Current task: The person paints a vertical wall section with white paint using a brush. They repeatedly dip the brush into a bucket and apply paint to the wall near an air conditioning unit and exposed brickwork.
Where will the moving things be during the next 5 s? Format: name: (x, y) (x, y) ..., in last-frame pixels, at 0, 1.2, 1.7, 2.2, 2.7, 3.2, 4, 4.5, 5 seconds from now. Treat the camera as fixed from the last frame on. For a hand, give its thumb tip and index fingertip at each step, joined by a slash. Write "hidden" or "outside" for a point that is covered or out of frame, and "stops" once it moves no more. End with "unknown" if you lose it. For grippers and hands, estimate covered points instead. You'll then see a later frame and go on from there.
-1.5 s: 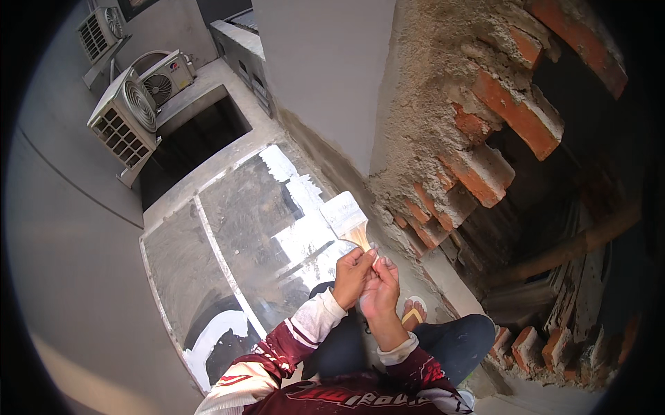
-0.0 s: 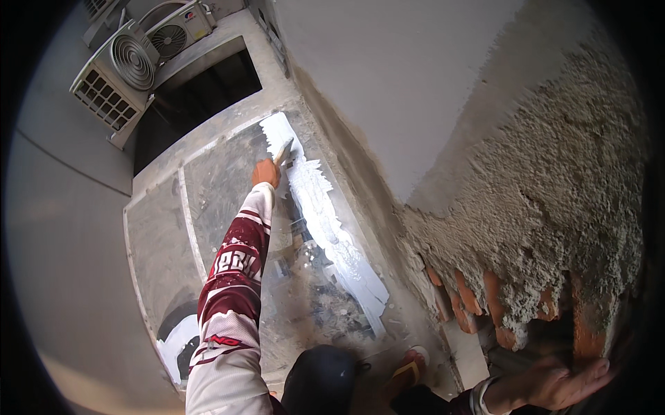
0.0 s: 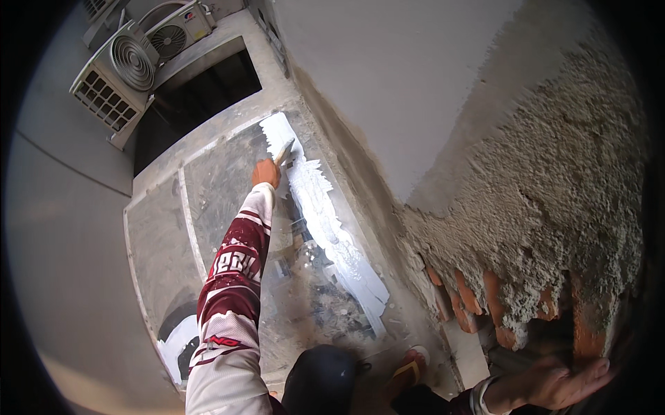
wide paintbrush with wooden handle: (283, 154) (278, 162) (275, 157) (273, 154) (264, 133) (271, 128) (275, 146) (277, 160) (281, 168)
left hand: (276, 166)/(273, 168) (272, 169)/(274, 166) (269, 166)/(271, 162) (266, 160)/(268, 157) (264, 143)/(261, 140) (272, 134)/(269, 133) (275, 156)/(273, 155) (277, 168)/(277, 166) (279, 177)/(278, 174)

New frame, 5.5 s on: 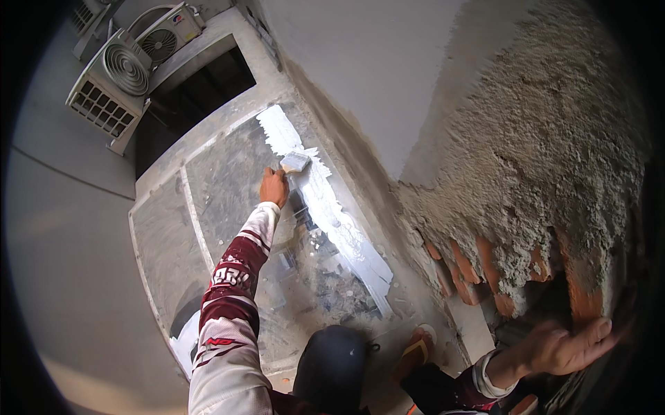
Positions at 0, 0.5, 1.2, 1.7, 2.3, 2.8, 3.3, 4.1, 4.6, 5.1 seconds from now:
wide paintbrush with wooden handle: (288, 168) (294, 177) (300, 183) (299, 168) (304, 192) (301, 206) (305, 215) (321, 215) (318, 224) (325, 230)
left hand: (284, 180)/(284, 174) (287, 185)/(287, 181) (299, 190)/(296, 190) (294, 173)/(293, 171) (296, 197)/(294, 192) (283, 202)/(284, 206) (289, 213)/(288, 216) (313, 214)/(308, 213) (305, 227)/(304, 227) (318, 236)/(315, 234)
right hand: (605, 333)/(618, 320) (608, 328)/(621, 311) (601, 326)/(621, 315) (606, 327)/(623, 310) (603, 324)/(620, 307) (610, 322)/(625, 302) (604, 319)/(620, 302) (611, 316)/(632, 295) (604, 319)/(625, 302) (608, 318)/(628, 302)

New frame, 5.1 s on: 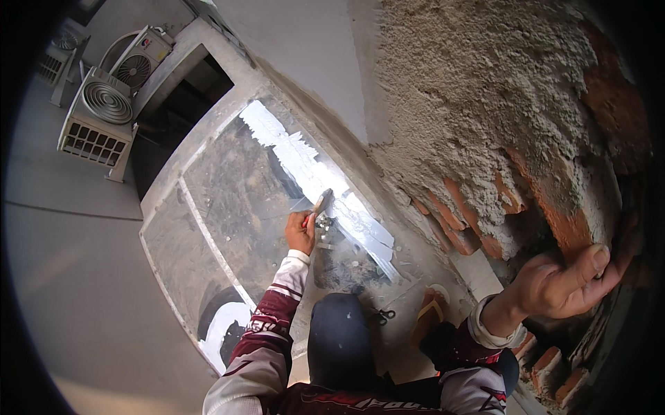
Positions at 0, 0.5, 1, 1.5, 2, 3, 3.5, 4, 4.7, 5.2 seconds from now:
wide paintbrush with wooden handle: (318, 207) (322, 203) (313, 200) (313, 212) (312, 209) (313, 202) (322, 212) (338, 237) (523, 365) outside
left hand: (313, 215)/(310, 213) (322, 206)/(317, 207) (316, 215)/(315, 210) (315, 228)/(314, 224) (309, 219)/(309, 213) (311, 219)/(314, 212) (321, 226)/(319, 222) (334, 246)/(329, 242) (508, 395)/(514, 387) (500, 389)/(536, 371)
right hand: (607, 250)/(630, 232) (606, 247)/(631, 223) (604, 247)/(632, 229) (605, 246)/(630, 224) (608, 246)/(631, 220) (606, 246)/(629, 221) (604, 240)/(629, 217) (609, 253)/(634, 230) (513, 389)/(533, 376) outside

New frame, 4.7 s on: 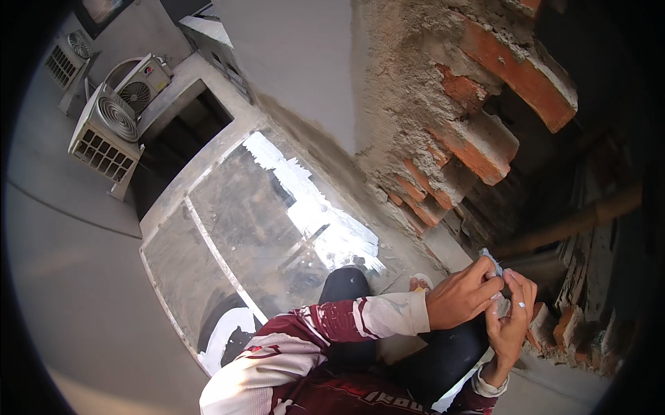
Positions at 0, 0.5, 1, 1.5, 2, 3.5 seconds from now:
wide paintbrush with wooden handle: (492, 270) (511, 390) (457, 390) (461, 394) (453, 403) (341, 230)
left hand: (492, 298)/(493, 287) (489, 309)/(512, 284) (408, 260)/(412, 251) (423, 265)/(426, 257) (430, 271)/(434, 265) (355, 245)/(364, 246)
right hand: (496, 297)/(506, 277) (513, 391)/(517, 391) (465, 389)/(460, 392) (466, 400)/(464, 400) outside (371, 248)/(365, 246)

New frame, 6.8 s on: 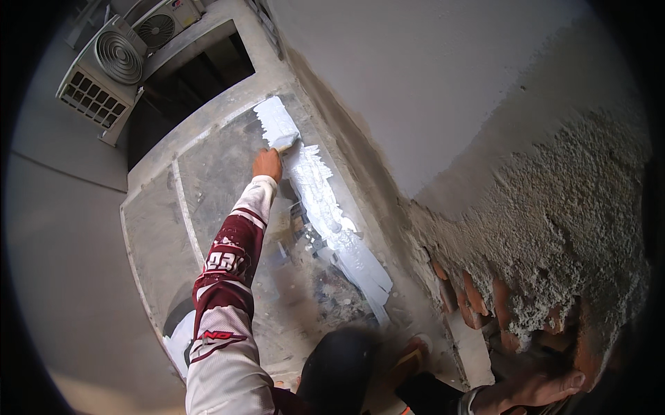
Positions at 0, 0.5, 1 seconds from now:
wide paintbrush with wooden handle: (281, 147) (294, 186) (314, 229)
left hand: (273, 159)/(274, 156) (286, 196)/(287, 191) (301, 240)/(306, 230)

